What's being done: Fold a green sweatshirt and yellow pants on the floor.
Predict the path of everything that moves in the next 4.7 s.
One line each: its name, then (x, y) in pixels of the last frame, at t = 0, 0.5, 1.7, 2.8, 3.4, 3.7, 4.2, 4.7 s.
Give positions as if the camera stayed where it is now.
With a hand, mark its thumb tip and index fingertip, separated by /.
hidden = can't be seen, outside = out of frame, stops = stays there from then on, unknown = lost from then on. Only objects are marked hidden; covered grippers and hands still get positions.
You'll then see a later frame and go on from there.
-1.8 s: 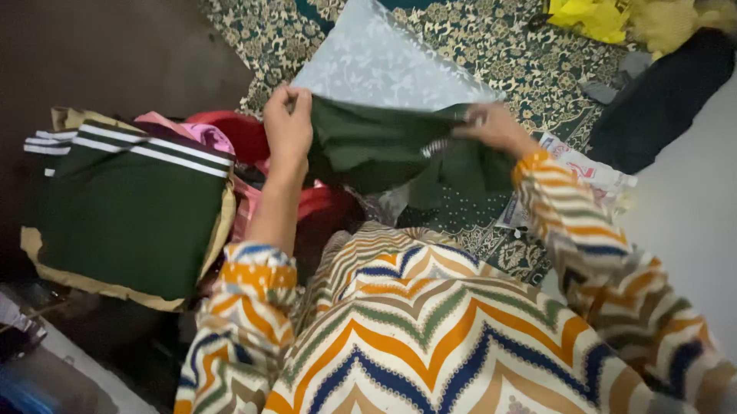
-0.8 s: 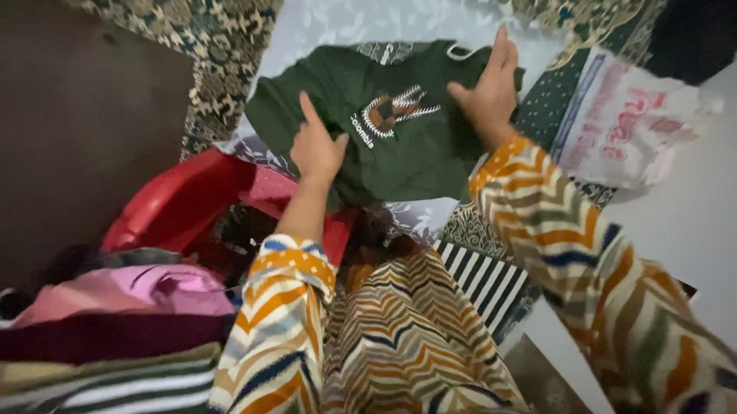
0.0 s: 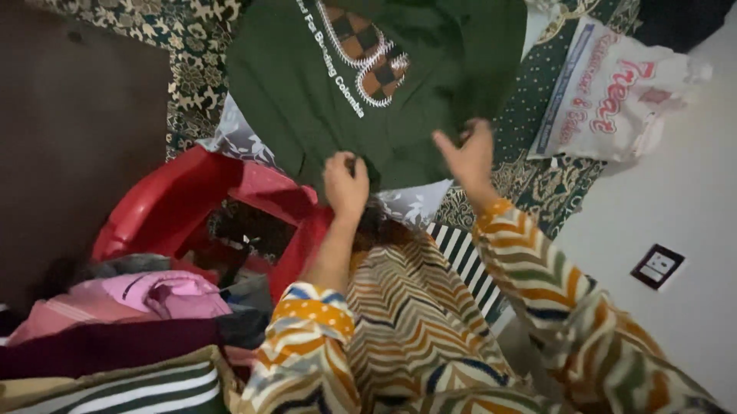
green printed sweatshirt: (374, 69) (346, 63) (341, 35) (337, 55) (382, 91) (402, 101) (437, 182) (373, 90)
left hand: (359, 159)/(348, 154) (359, 178)/(348, 176) (369, 190)/(364, 181) (372, 154)/(350, 151) (464, 261)/(465, 245) (466, 232)/(474, 241) (301, 212)/(310, 186) outside/(16, 89)
right hand: (444, 129)/(473, 119) (422, 29)/(425, 26) (402, 128)/(401, 122) (439, 192)/(434, 183) (455, 187)/(447, 178) (528, 213)/(514, 219) (666, 246)/(637, 248) outside

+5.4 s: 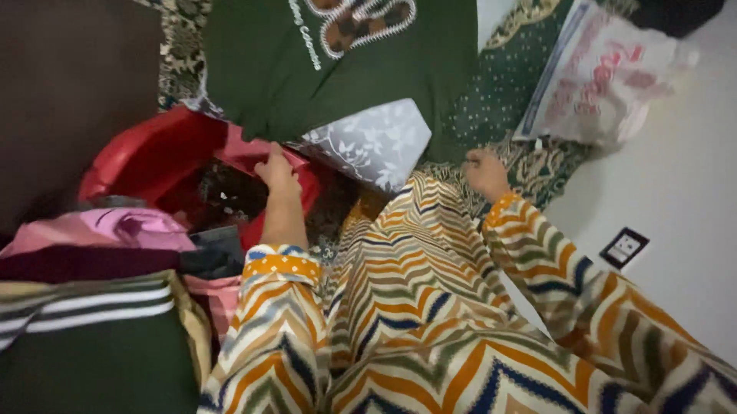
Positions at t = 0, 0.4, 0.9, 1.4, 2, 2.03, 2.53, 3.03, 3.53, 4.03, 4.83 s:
green printed sweatshirt: (346, 40) (355, 35) (357, 23) (356, 18) (356, 18) (356, 18) (356, 18) (356, 18) (356, 18) (350, 51) (357, 82)
left hand: (273, 143)/(269, 157) (368, 118)/(358, 101) (393, 134)/(367, 92) (408, 131)/(372, 82) (407, 134)/(374, 79) (407, 133)/(373, 79) (403, 132)/(369, 79) (406, 132)/(376, 78) (316, 146)/(317, 141) (297, 131)/(303, 134) (290, 172)/(284, 170)
right hand: (461, 165)/(468, 157) (427, 75)/(428, 67) (417, 52)/(422, 47) (489, 43)/(497, 36) (522, 31)/(519, 34) (528, 33)/(525, 40) outside (435, 2)/outside (384, 91)/(377, 69) (374, 115)/(368, 102) (485, 109)/(482, 93)

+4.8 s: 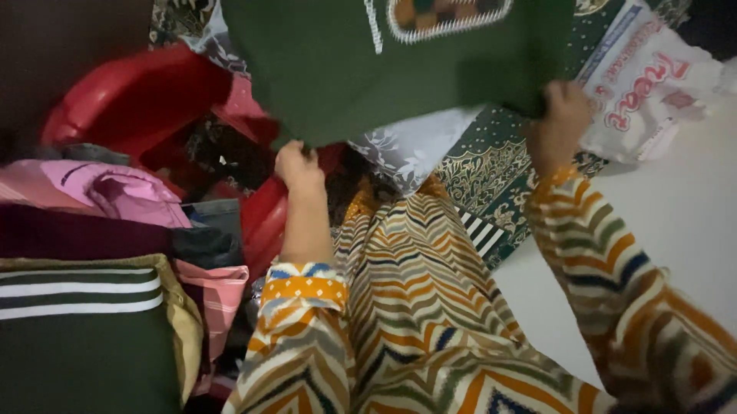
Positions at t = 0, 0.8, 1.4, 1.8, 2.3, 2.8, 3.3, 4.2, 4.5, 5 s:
green printed sweatshirt: (403, 52) (388, 9) outside outside (387, 2) outside outside outside (372, 16) (365, 12)
left hand: (297, 140)/(291, 136) (255, 26)/(265, 31) (452, 91)/(436, 50) (445, 60)/(447, 58) (361, 42)/(356, 22) (319, 57)/(300, 44) (306, 20)/(291, 26) (290, 66)/(285, 70) (297, 120)/(288, 127) outside
right hand: (540, 115)/(544, 96) (575, 13)/(581, 2) outside outside/(508, 14) (500, 53)/(514, 15) (507, 34)/(520, 6) unknown

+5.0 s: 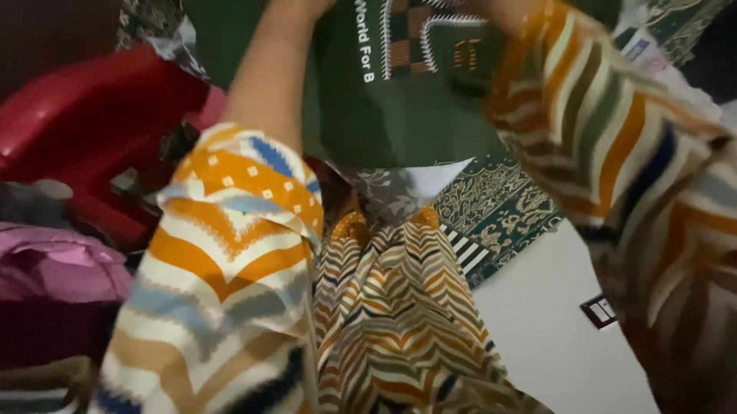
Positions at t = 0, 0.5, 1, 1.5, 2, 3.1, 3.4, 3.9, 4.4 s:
green printed sweatshirt: (397, 69) (414, 95) (409, 104) (413, 100) (424, 96) (397, 84) (407, 88) (421, 88) (415, 105)
left hand: (318, 6)/outside (278, 44)/(280, 43) (299, 158)/(285, 141) (464, 111)/(454, 108) (404, 70)/(389, 56) (352, 94)/(308, 93) (306, 110)/(309, 104) (368, 81)/(326, 78) (277, 92)/(249, 97)

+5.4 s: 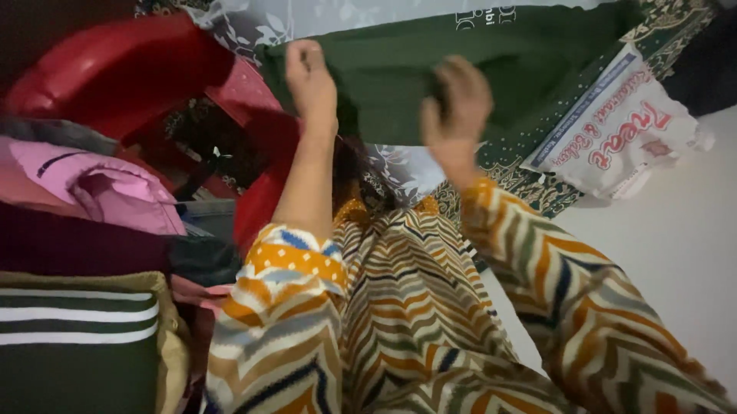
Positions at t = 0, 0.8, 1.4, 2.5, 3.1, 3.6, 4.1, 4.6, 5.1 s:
green printed sweatshirt: (438, 75) (445, 68) (473, 67) (622, 102) outside outside outside outside outside
left hand: (316, 49)/(319, 53) (366, 82)/(326, 64) (326, 77)/(305, 70) (575, 102)/(567, 89) (349, 351)/(304, 335) outside outside outside outside
right hand: (429, 104)/(438, 72) (524, 77)/(546, 32) (401, 141)/(407, 96) (593, 129)/(549, 136) (401, 317)/(364, 294) outside outside outside outside

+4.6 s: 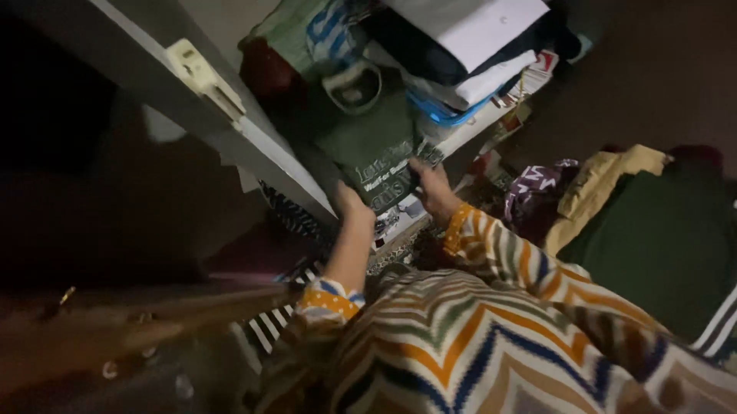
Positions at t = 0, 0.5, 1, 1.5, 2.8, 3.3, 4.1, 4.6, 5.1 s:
green printed sweatshirt: (368, 138) (353, 133) (372, 141) (373, 145) (414, 165) (414, 165) hidden hidden hidden
green pants with white stripes: (656, 253) (656, 253) (656, 253) (656, 253) (656, 253) outside outside outside outside
left hand: (342, 180)/(353, 182) (351, 185)/(340, 185) (364, 118)/(352, 111) (356, 99)/(337, 89) (578, 215)/(583, 206) (717, 227)/(714, 214) outside outside outside
right hand: (414, 164)/(416, 161) (398, 170)/(399, 171) (409, 171)/(410, 174) (413, 185)/(410, 191) (633, 232)/(644, 219) outside outside outside outside

